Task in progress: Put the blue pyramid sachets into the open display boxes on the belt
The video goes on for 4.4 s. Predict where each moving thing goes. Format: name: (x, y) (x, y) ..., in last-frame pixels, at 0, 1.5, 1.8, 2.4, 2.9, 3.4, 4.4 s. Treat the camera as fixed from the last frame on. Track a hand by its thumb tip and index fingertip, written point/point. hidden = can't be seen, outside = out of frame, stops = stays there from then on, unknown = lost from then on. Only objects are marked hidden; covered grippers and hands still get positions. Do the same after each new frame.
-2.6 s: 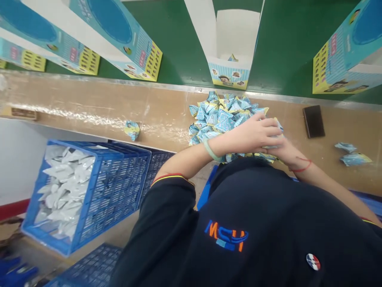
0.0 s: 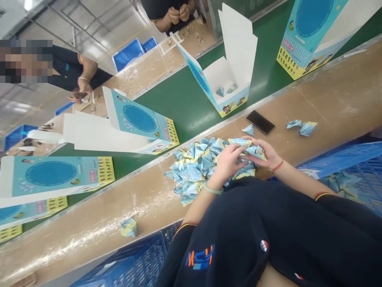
blue and yellow display box: (226, 88) (226, 88) (226, 88) (226, 88) (226, 88) (226, 88) (182, 119)
handful of blue pyramid sachets: hidden (265, 142) (266, 142) (262, 142) (258, 154) (257, 143) (245, 136)
blue pyramid sachet: (239, 143) (197, 153) hidden hidden hidden hidden hidden
blue pyramid sachet: hidden hidden hidden (211, 152) (200, 142) hidden hidden
left hand: (249, 163)/(247, 149) (199, 159)/(191, 148) (220, 163)/(216, 146) (207, 158)/(203, 149) (211, 144)/(205, 136) (222, 160)/(214, 144) (207, 141)/(203, 129)

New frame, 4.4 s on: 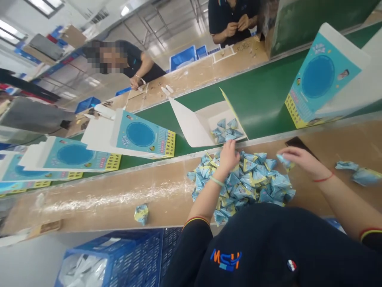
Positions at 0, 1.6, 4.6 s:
blue and yellow display box: (221, 126) (298, 102) outside
left hand: (236, 152)/(235, 140) (255, 158)/(256, 153) (267, 190)/(268, 187)
right hand: (279, 156)/(278, 152) (300, 127)/(300, 119) unknown

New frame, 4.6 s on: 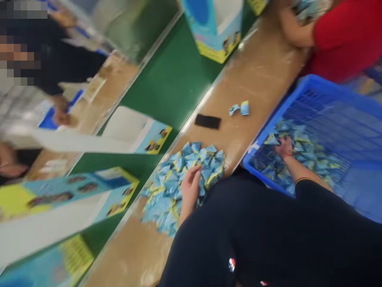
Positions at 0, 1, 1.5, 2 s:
handful of blue pyramid sachets: hidden (218, 148) (216, 145) (211, 139)

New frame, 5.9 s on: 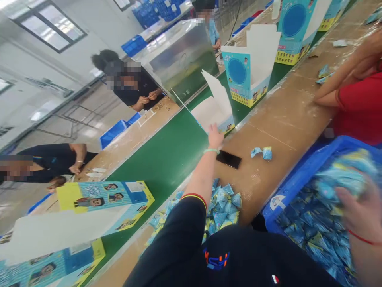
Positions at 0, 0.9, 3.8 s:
blue and yellow display box: (215, 114) (152, 172) (152, 172)
large handful of blue pyramid sachets: hidden (211, 211) (200, 237)
left hand: (222, 134)/(217, 123) (129, 261)/(129, 257) (168, 277)/(153, 237)

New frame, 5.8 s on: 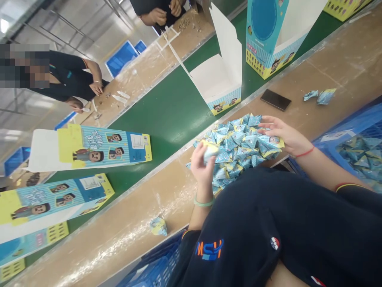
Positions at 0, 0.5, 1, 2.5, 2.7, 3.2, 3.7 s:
blue pyramid sachet: (209, 151) (213, 137) hidden hidden hidden hidden hidden
small bunch of blue pyramid sachets: hidden hidden hidden hidden hidden (250, 54) (236, 74)
left hand: (223, 157)/(218, 146) (215, 147)/(208, 137) (238, 157)/(234, 146) (232, 150)/(227, 135) (230, 151)/(226, 136) (229, 152)/(224, 138) (227, 148)/(222, 140)
right hand: (264, 133)/(263, 118) (250, 129)/(247, 118) (248, 145)/(243, 136) (239, 149)/(232, 140) (239, 150)/(235, 142) (251, 58)/(267, 26) (266, 135)/(261, 122)

